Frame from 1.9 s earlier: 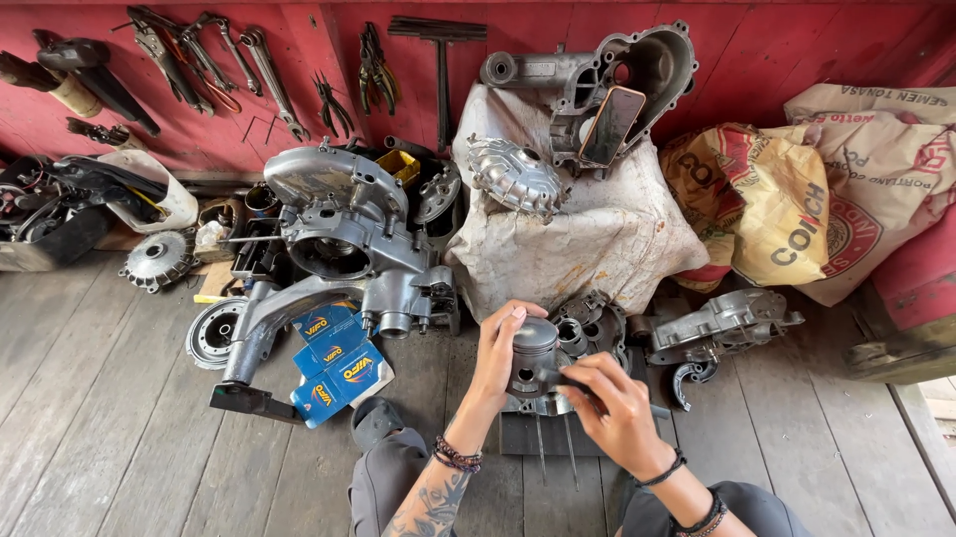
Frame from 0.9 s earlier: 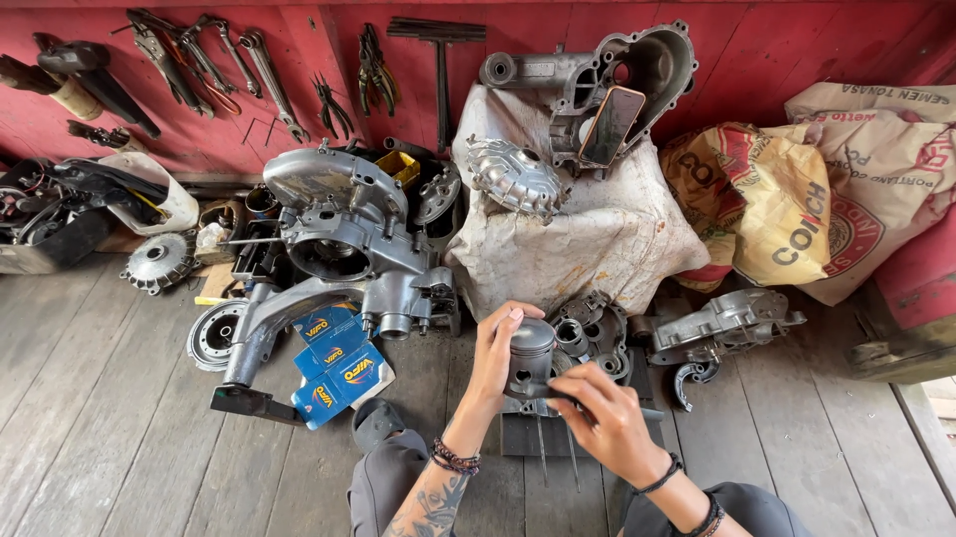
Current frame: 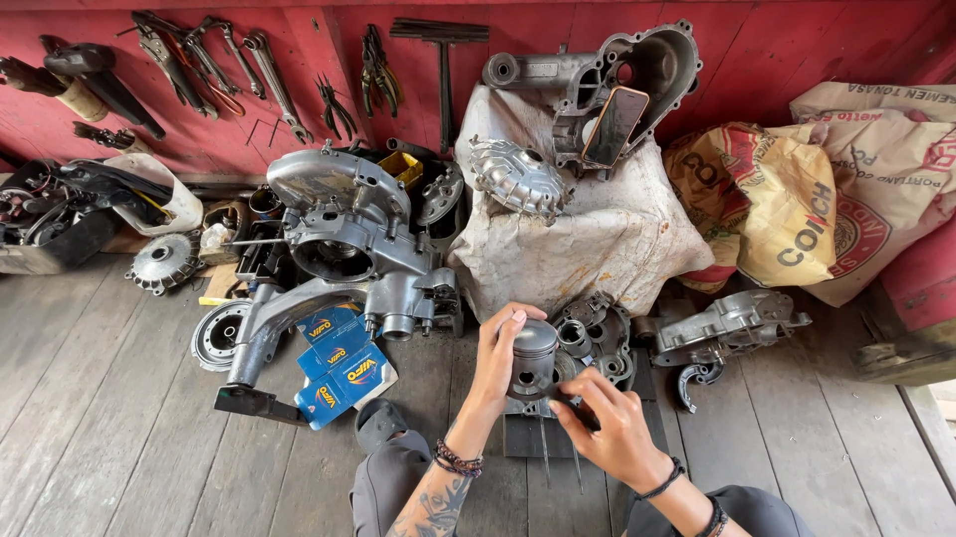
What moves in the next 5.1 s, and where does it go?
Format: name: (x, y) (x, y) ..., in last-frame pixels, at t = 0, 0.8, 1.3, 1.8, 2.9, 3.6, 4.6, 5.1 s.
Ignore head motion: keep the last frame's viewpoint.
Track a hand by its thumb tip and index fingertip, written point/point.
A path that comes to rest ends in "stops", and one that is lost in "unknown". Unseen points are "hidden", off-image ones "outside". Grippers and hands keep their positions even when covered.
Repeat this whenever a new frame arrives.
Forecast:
dark flat metal file: (577, 407) (574, 411) (581, 409) (593, 401) (592, 406) (591, 400) (590, 401) (594, 390)
right hand: (555, 403)/(565, 394) (552, 409)/(563, 402) (558, 401)/(570, 399) (575, 399)/(588, 396) (566, 399)/(579, 398) (572, 393)/(586, 393) (571, 393)/(584, 391) (575, 385)/(586, 382)

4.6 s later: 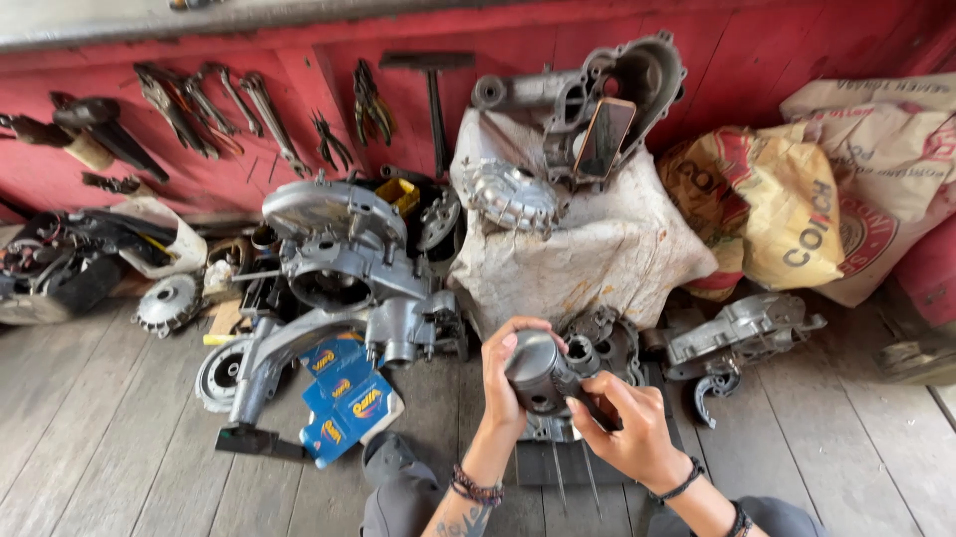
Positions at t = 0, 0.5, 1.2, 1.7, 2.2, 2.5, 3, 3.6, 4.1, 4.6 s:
dark flat metal file: (595, 407) (597, 397) (588, 405) (581, 414) (585, 408) (585, 412) (587, 405) (588, 407) (584, 413) (580, 420)
left hand: (513, 343)/(548, 330) (513, 340)/(546, 328) (506, 339)/(538, 327) (495, 340)/(526, 325) stops
right hand: (575, 401)/(587, 397) (579, 392)/(589, 388) (570, 400)/(581, 398) (562, 412)/(573, 410) (568, 408)/(580, 403) (568, 410)/(580, 405) (571, 406)/(583, 403) (574, 407)/(585, 405) (568, 413)/(578, 407) (564, 419)/(573, 416)

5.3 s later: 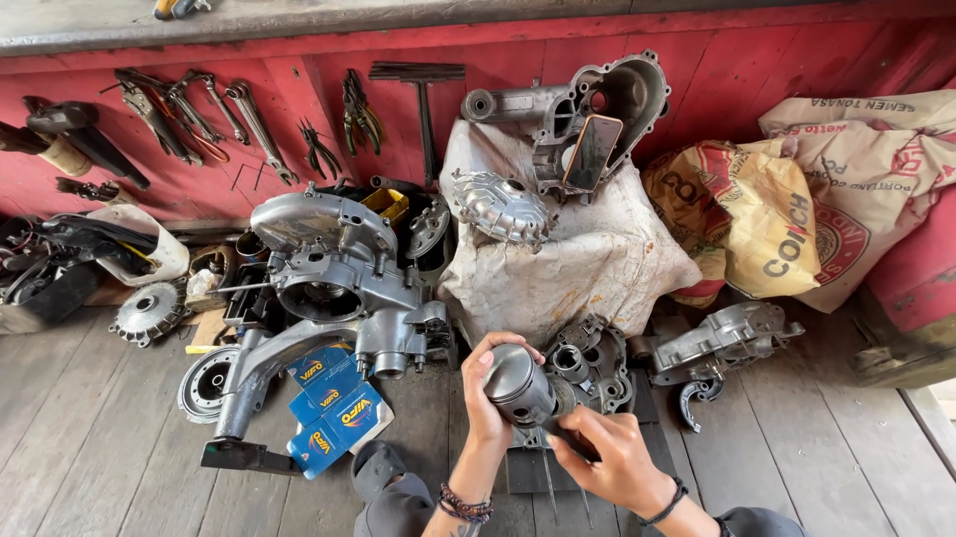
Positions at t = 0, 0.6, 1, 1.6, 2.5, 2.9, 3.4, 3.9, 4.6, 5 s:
right hand: (555, 438)/(561, 433) (562, 425)/(574, 419) (558, 434)/(568, 428) (565, 421)/(577, 417) (558, 435)/(570, 432) (559, 433)/(571, 430) (552, 440)/(564, 435) (558, 434)/(569, 433) (565, 427)/(579, 424) (564, 432)/(575, 431)

